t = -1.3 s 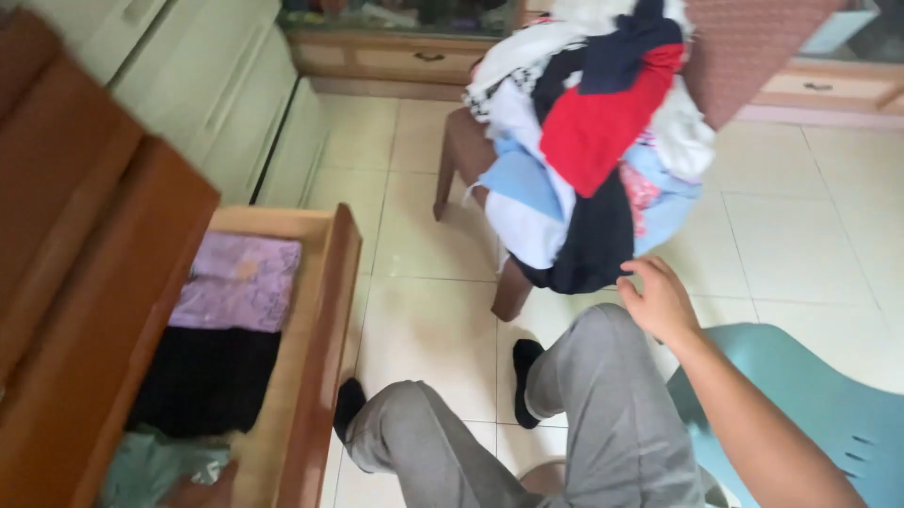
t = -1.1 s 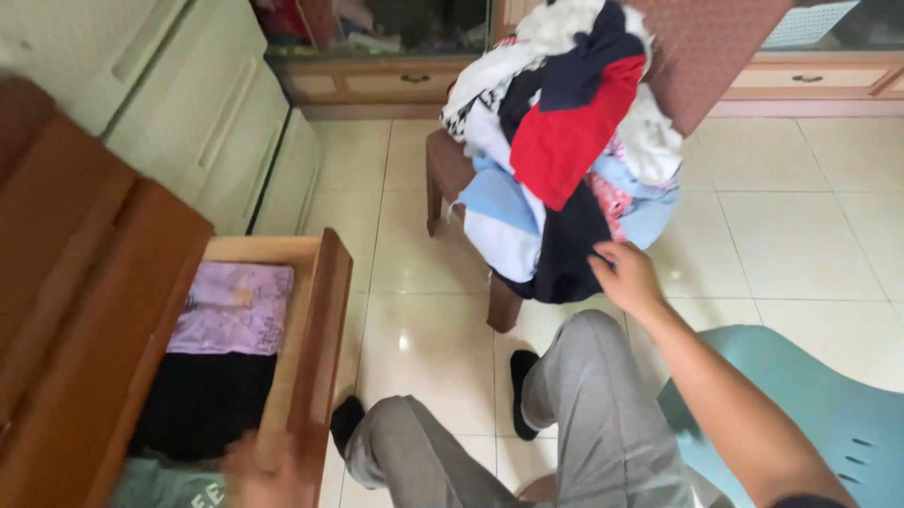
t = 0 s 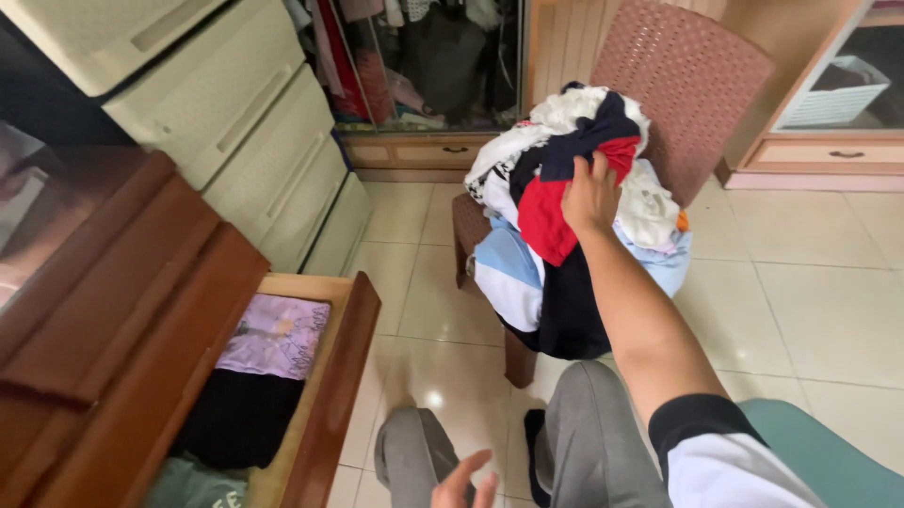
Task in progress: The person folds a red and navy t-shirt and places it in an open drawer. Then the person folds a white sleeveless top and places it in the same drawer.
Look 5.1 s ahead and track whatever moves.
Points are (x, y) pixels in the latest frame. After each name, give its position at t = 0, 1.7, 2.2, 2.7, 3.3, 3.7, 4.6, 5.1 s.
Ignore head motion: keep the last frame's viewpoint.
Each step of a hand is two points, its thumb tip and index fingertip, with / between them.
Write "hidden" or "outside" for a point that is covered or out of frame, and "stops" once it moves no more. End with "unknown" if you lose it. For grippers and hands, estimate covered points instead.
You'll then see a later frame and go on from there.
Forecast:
red and navy t-shirt: (568, 181) (548, 193) (509, 255) (571, 246) (472, 234) (426, 238) (467, 197) (474, 266)
left hand: (492, 471)/(492, 452) (408, 268)/(388, 231) (404, 244)/(376, 267) (523, 213)/(518, 199) (302, 160)/(342, 132) (384, 132)/(375, 154) (212, 107)/(139, 179) (211, 239)/(149, 285)

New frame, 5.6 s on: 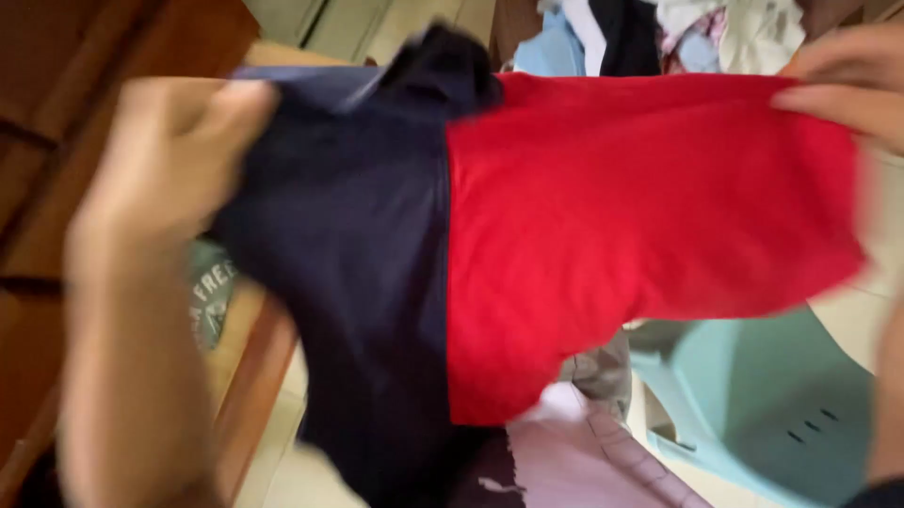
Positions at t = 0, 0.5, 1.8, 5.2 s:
red and navy t-shirt: (508, 226) (504, 289) (507, 290) (534, 97)
left hand: (261, 93)/(215, 151) (412, 324)/(393, 328) (394, 350)/(390, 328) (260, 144)/(249, 151)
right hand: (745, 105)/(748, 93) (604, 288)/(617, 291) (693, 360)/(672, 335) unknown

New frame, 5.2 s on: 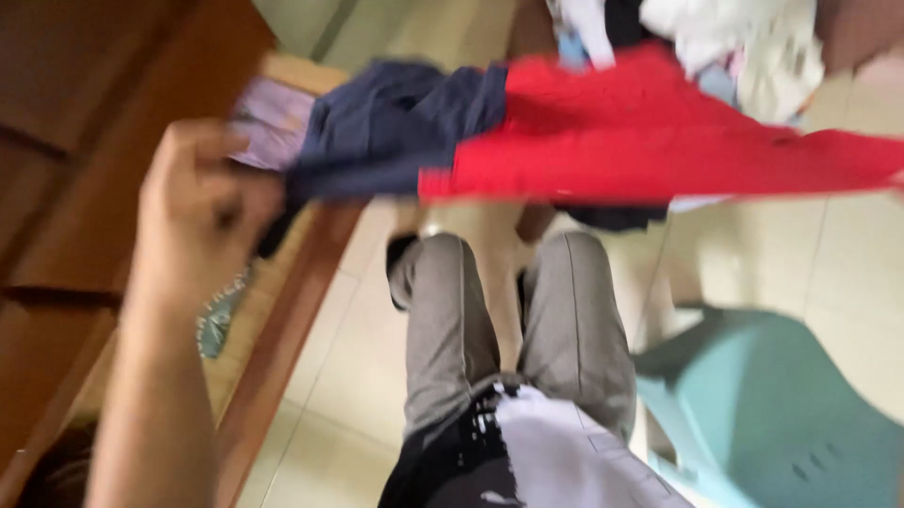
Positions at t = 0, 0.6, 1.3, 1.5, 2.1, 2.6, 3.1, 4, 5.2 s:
red and navy t-shirt: (544, 141) (515, 303) (507, 300) (504, 297) (498, 296) (493, 297) (494, 312) (483, 306) (486, 334)
left hand: (270, 181)/(260, 188) (359, 370)/(363, 367) (430, 294)/(426, 286) (448, 283)/(445, 271) (396, 353)/(401, 348) (406, 338)/(405, 325) (384, 272)/(366, 264) (370, 265)/(378, 261) (358, 280)/(359, 280)

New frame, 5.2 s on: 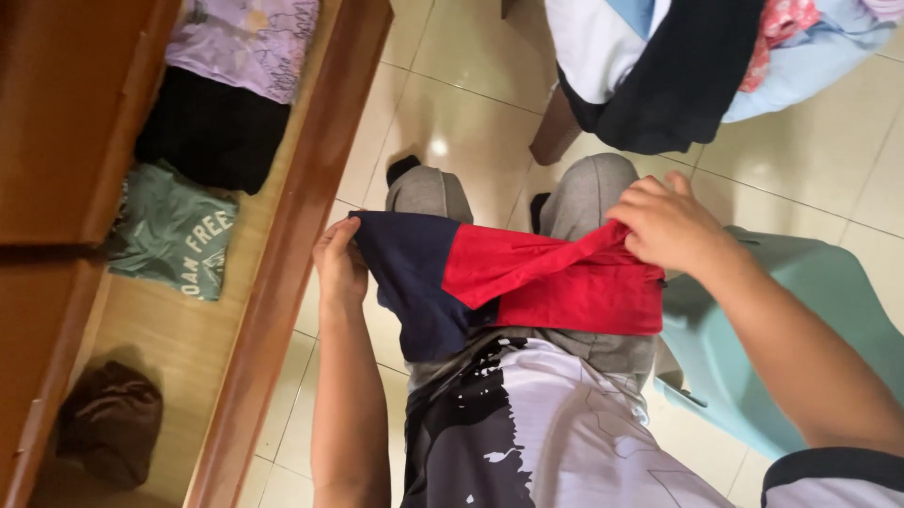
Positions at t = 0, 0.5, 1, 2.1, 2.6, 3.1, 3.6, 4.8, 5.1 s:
red and navy t-shirt: (501, 279) (526, 263) (516, 265) (516, 259) (516, 258) (513, 256) (517, 251) (513, 263) (511, 263)
left hand: (356, 221)/(357, 221) (334, 230)/(331, 240) (340, 236)/(337, 243) (348, 226)/(347, 229) (341, 232)/(341, 236) (345, 230)/(344, 236) (404, 302)/(433, 280) (390, 273)/(392, 268) (396, 276)/(400, 268)
right hand: (632, 240)/(616, 221) (743, 245)/(727, 246) (721, 236)/(679, 248) (702, 226)/(703, 220) (681, 206)/(682, 192) (665, 204)/(675, 188) (511, 306)/(499, 278) (484, 255)/(484, 228) (479, 253)/(477, 239)

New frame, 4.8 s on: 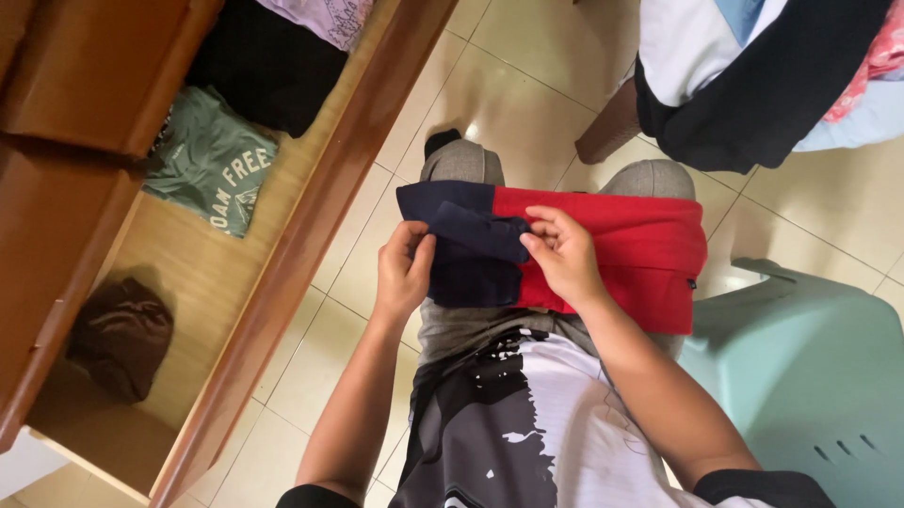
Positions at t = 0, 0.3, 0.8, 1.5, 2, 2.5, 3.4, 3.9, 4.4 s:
red and navy t-shirt: (551, 251) (552, 249) (553, 254) (543, 250) (547, 254) (561, 261) (468, 240) (471, 243) (448, 263)
left hand: (426, 238)/(428, 234) (436, 242)/(441, 234) (434, 252)/(423, 257) (435, 239)/(414, 198) (402, 253)/(413, 251) (402, 270)/(390, 256) (405, 221)/(410, 227) (392, 217)/(391, 220) (427, 262)/(438, 255)
right hand: (523, 238)/(527, 211) (520, 235)/(522, 220) (522, 228)/(525, 220) (654, 225)/(675, 209) (714, 257)/(695, 252) (694, 284)/(697, 242) (551, 248)/(553, 235) (521, 236)/(517, 235) (459, 379)/(456, 362)

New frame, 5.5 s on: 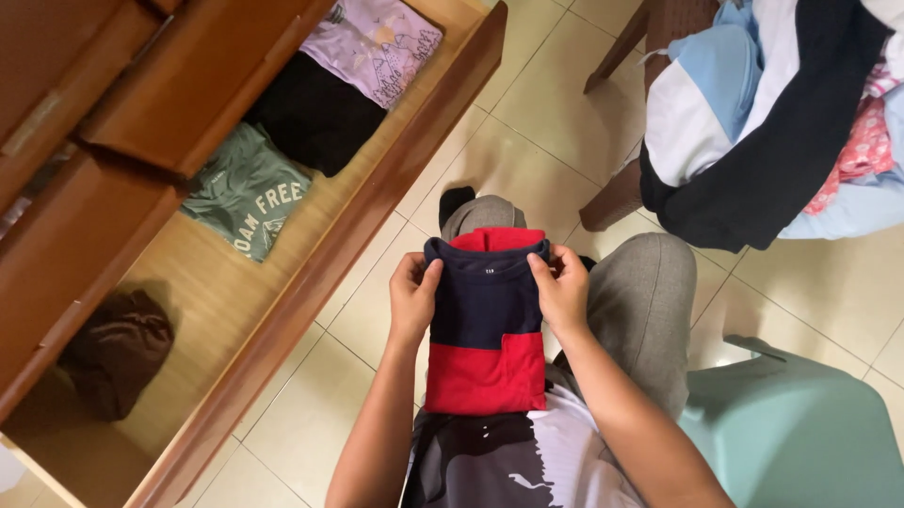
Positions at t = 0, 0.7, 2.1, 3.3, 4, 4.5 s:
red and navy t-shirt: (486, 325) (487, 324) (490, 297) (460, 282) (340, 231) (387, 174)
left hand: (437, 261)/(436, 261) (442, 257)/(442, 269) (479, 237)/(465, 210) (431, 286)/(449, 267) (296, 246)/(308, 220) (344, 186)/(357, 168)
right hand: (532, 255)/(540, 250) (530, 249)/(543, 244) (499, 263)/(515, 221) (520, 308)/(517, 297) (519, 313)/(507, 311) (439, 203)/(440, 197)

